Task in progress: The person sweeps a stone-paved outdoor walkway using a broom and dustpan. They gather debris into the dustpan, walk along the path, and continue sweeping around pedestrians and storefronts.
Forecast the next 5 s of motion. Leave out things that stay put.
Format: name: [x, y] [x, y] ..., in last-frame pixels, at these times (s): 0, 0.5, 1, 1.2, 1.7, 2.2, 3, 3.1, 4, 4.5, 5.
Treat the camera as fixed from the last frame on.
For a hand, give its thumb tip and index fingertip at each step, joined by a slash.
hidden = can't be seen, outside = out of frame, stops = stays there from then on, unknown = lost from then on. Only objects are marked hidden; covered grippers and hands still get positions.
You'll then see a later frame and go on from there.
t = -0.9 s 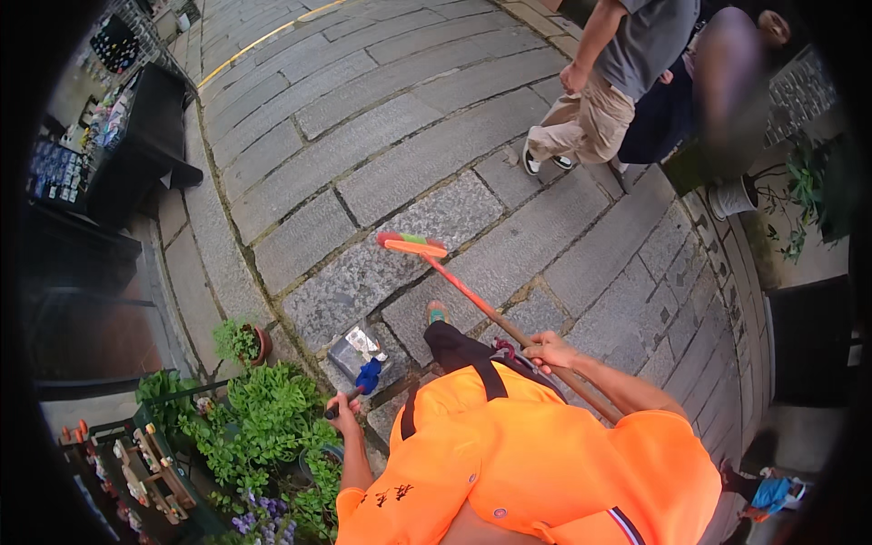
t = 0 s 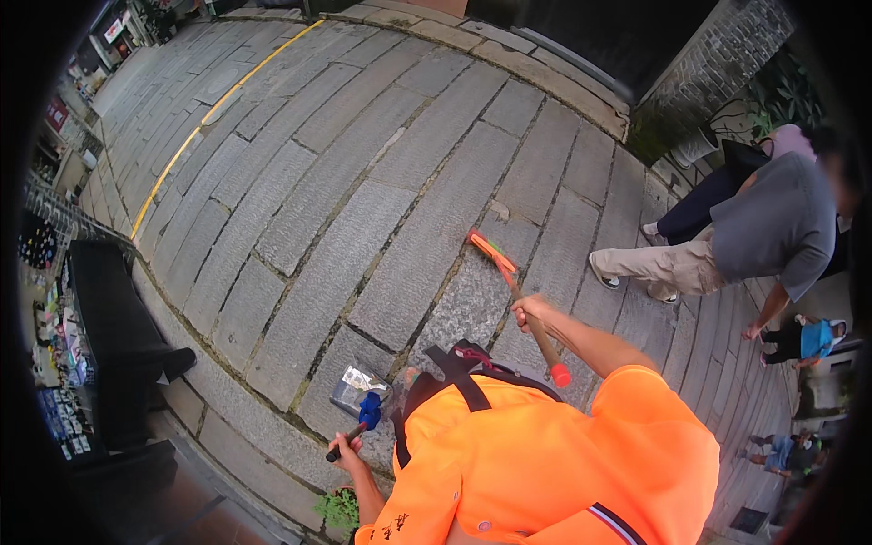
orange broom with long handle: [515, 289] [459, 232] [405, 163] [394, 142] [377, 63] [399, 27] [412, 25] [413, 23] [411, 5] [402, 2] outside
long-handled metal dustpan with blue wrap: [361, 399] [291, 318] [261, 225] [262, 197] [278, 119] [318, 50] [370, 6] [372, 5] stops
left hand: [336, 434]/[343, 438] [257, 350]/[263, 356] [227, 248]/[231, 254] [230, 214]/[232, 220] [246, 121]/[246, 126] [319, 42]/[315, 47] [352, 3]/[350, 5] [353, 2]/[351, 4] [371, 2]/[369, 2] stops
right hand: [512, 307]/[520, 308] [440, 231]/[443, 232] [402, 152]/[405, 153] [392, 133]/[394, 135] [378, 65]/[375, 66] [387, 35]/[387, 36] [393, 28]/[391, 27] [394, 25]/[392, 24] [413, 5]/[416, 6] outside outside

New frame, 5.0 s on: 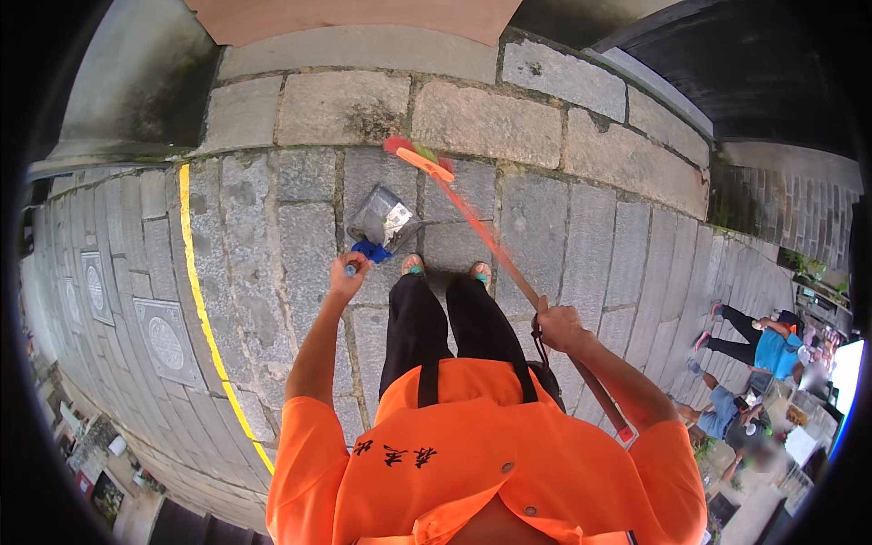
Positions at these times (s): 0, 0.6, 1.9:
orange broom with long handle: [499, 253] [527, 260] [483, 139]
long-handled metal dustpan with blue wrap: [381, 226] [386, 234] [363, 257]
left hand: [369, 262]/[363, 263] [359, 280]/[356, 282] [327, 360]/[334, 362]
right hand: [546, 324]/[548, 307] [575, 340]/[569, 327] [455, 172]/[455, 169]

